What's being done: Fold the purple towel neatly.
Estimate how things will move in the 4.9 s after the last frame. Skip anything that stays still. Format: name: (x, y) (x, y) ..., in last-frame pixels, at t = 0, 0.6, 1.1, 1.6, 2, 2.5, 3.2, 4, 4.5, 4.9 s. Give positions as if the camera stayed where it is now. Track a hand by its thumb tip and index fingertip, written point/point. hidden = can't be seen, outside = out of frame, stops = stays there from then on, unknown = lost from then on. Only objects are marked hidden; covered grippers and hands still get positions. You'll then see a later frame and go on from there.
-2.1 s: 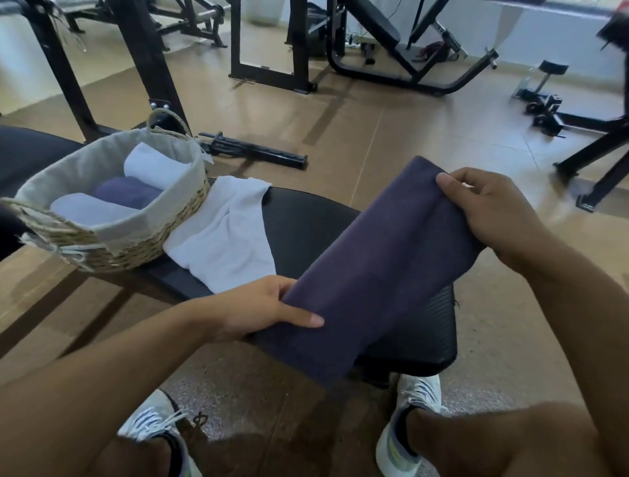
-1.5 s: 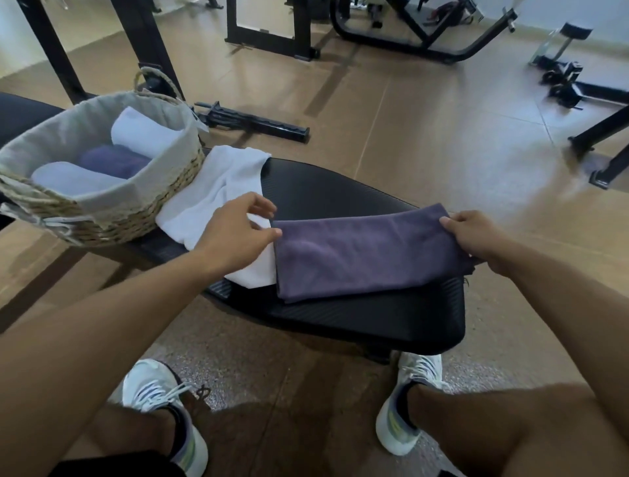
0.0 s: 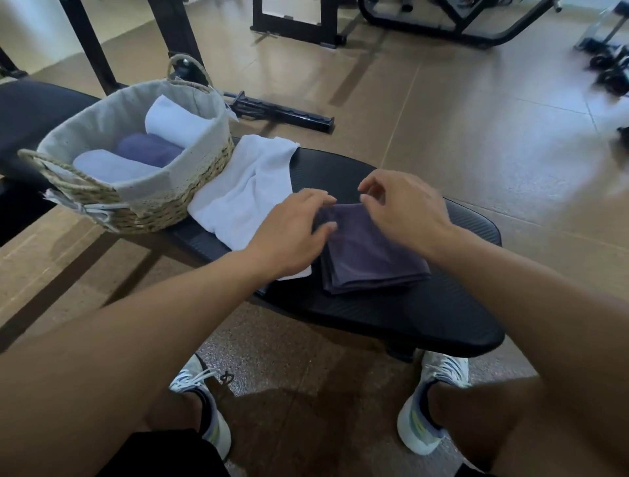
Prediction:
purple towel: (369, 248) (359, 251) (363, 250) (375, 287) (375, 258) (364, 234) (365, 254) (341, 253) (340, 252) (360, 254)
left hand: (333, 219)/(333, 195) (349, 271)/(328, 208) (351, 273)/(328, 208) (349, 262)/(317, 280) (341, 252)/(332, 231) (319, 234)/(320, 218) (348, 241)/(341, 226) (324, 242)/(321, 213) (328, 240)/(321, 211) (334, 219)/(327, 201)
right hand: (364, 194)/(359, 189) (346, 238)/(355, 201) (350, 232)/(359, 197) (393, 275)/(412, 263) (387, 241)/(402, 219) (395, 235)/(394, 216) (383, 258)/(393, 246) (343, 253)/(346, 216) (342, 250)/(343, 215) (374, 225)/(378, 198)

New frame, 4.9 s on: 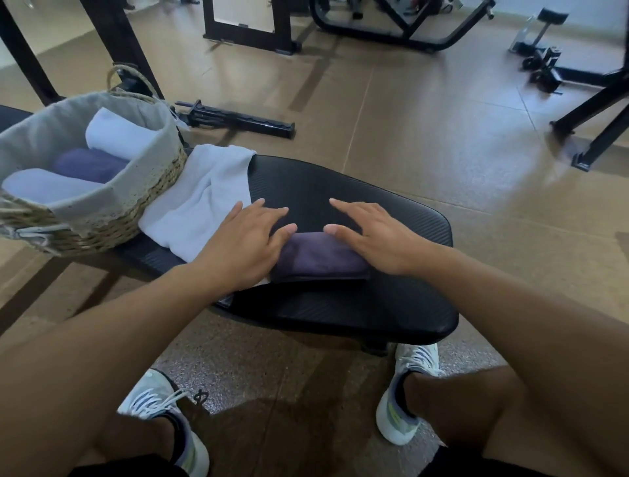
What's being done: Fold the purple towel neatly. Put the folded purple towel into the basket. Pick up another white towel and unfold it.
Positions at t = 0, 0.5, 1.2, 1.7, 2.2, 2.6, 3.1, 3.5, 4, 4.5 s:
purple towel: (319, 256) (325, 257) (324, 269) (292, 242) (197, 202) (82, 124) (78, 171) (39, 160) (61, 158) (64, 168)
white towel: (201, 202) (201, 202) (201, 202) (201, 202) (201, 202) (201, 202) (201, 202) (201, 202) (201, 202) (227, 217)
left hand: (290, 224)/(283, 207) (309, 254)/(302, 229) (327, 251)/(319, 229) (277, 199)/(269, 208) (157, 148)/(143, 135) (88, 184)/(36, 148) (63, 210)/(41, 190) (44, 204)/outside (70, 195)/outside (175, 194)/(178, 168)
right hand: (329, 227)/(333, 200) (338, 258)/(346, 242) (318, 241)/(323, 183) (292, 219)/(289, 188) (201, 176)/(185, 138) (55, 83)/(43, 62) (54, 142)/(57, 137) (52, 177)/(51, 145) (62, 154)/(65, 132) (215, 272)/(229, 264)

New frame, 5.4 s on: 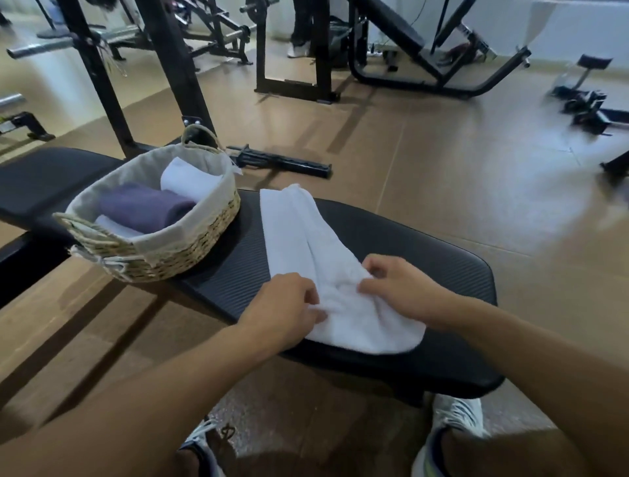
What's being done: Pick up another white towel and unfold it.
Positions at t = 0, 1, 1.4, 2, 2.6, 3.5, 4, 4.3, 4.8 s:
white towel: (326, 270) (364, 307) (351, 317) (349, 321) (360, 322) (362, 332) (361, 337) (358, 334) (304, 357)
left hand: (328, 306)/(318, 303) (367, 329)/(341, 338) (274, 269)/(252, 260) (328, 257)/(319, 261) (341, 267)/(346, 267) (330, 269)/(346, 271) (354, 296)/(348, 289) (311, 315)/(306, 309) (246, 289)/(246, 287)
right hand: (355, 286)/(363, 290) (392, 254)/(409, 268) (414, 281)/(421, 287) (370, 279)/(362, 272) (353, 265)/(366, 275) (345, 269)/(353, 270) (339, 283)/(347, 283) (369, 313)/(363, 289) (378, 336)/(374, 318)

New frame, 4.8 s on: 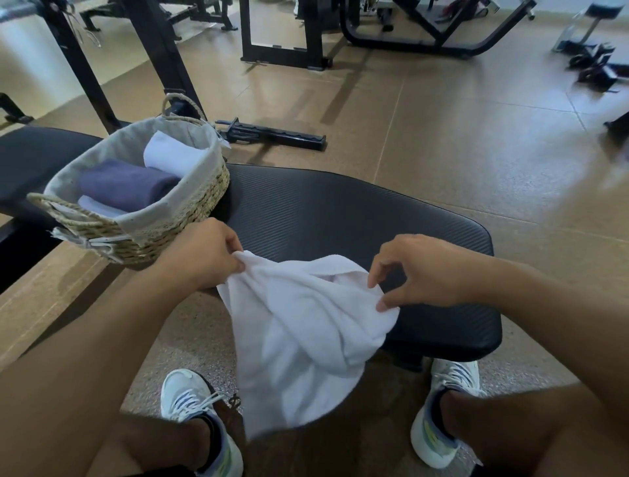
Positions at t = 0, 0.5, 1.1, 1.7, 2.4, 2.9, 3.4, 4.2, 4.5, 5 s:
white towel: (300, 329) (294, 309) (278, 305) (268, 338) (279, 300) (290, 294) (317, 296) (325, 324) (313, 293) (293, 274)
left hand: (240, 265)/(239, 263) (232, 242)/(235, 245) (215, 210)/(216, 219) (190, 286)/(179, 286) (201, 201)/(210, 220) (218, 218)/(209, 229) (231, 232)/(214, 245) (364, 275)/(338, 264) (335, 210)/(311, 223) (240, 179)/(235, 186)
right hand: (374, 306)/(370, 288) (379, 320)/(361, 299) (353, 333)/(354, 324) (394, 316)/(379, 292) (379, 259)/(384, 259) (395, 268)/(389, 254) (397, 220)/(405, 226) (327, 252)/(341, 244) (330, 287)/(324, 259) (357, 259)/(373, 248)

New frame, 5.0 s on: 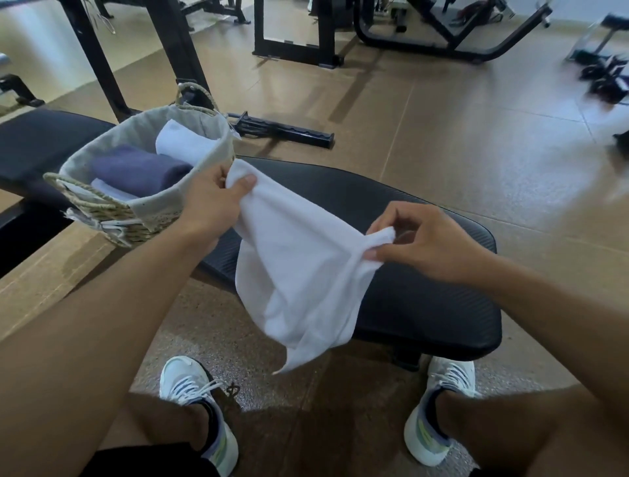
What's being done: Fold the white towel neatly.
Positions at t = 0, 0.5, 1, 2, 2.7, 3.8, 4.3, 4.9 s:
white towel: (300, 266) (304, 257) (299, 260) (335, 255) (346, 246) (341, 276) (347, 279) (346, 277)
left hand: (252, 170)/(246, 177) (236, 165)/(230, 166) (230, 161)/(223, 166) (254, 168)/(255, 170) (261, 153)/(261, 160) (239, 331)/(245, 323) (279, 216)/(263, 212) (275, 233)/(285, 217)
right hand: (364, 253)/(380, 244) (408, 240)/(412, 239) (384, 260)/(384, 253) (453, 179)/(445, 190) (451, 159)/(441, 167) (422, 319)/(430, 325) (399, 206)/(409, 208) (396, 217)/(398, 204)

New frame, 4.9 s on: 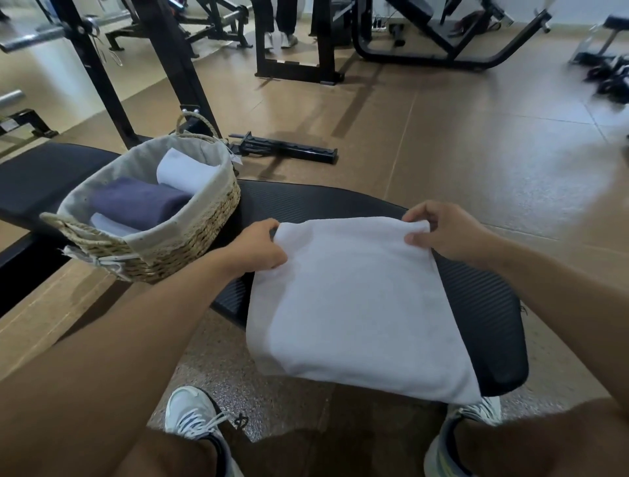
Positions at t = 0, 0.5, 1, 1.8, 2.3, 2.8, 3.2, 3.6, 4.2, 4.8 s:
white towel: (354, 305) (355, 306) (353, 314) (352, 317) (349, 321) (343, 310) (332, 353) (343, 328) (347, 308) (360, 271)
left hand: (278, 260)/(288, 242) (275, 216)/(272, 226) (272, 230)/(259, 219) (275, 265)/(244, 255) (282, 277)/(239, 264) (237, 228)/(242, 236) (193, 330)/(187, 309) (225, 292)/(190, 279) (241, 225)/(234, 229) (272, 195)/(271, 190)
right hand: (404, 238)/(406, 225) (418, 262)/(419, 257) (420, 250)/(420, 259) (430, 250)/(437, 243) (432, 257)/(439, 251) (426, 234)/(429, 241) (432, 284)/(424, 289) (416, 248)/(420, 257) (444, 220)/(447, 238) (450, 209)/(463, 203)

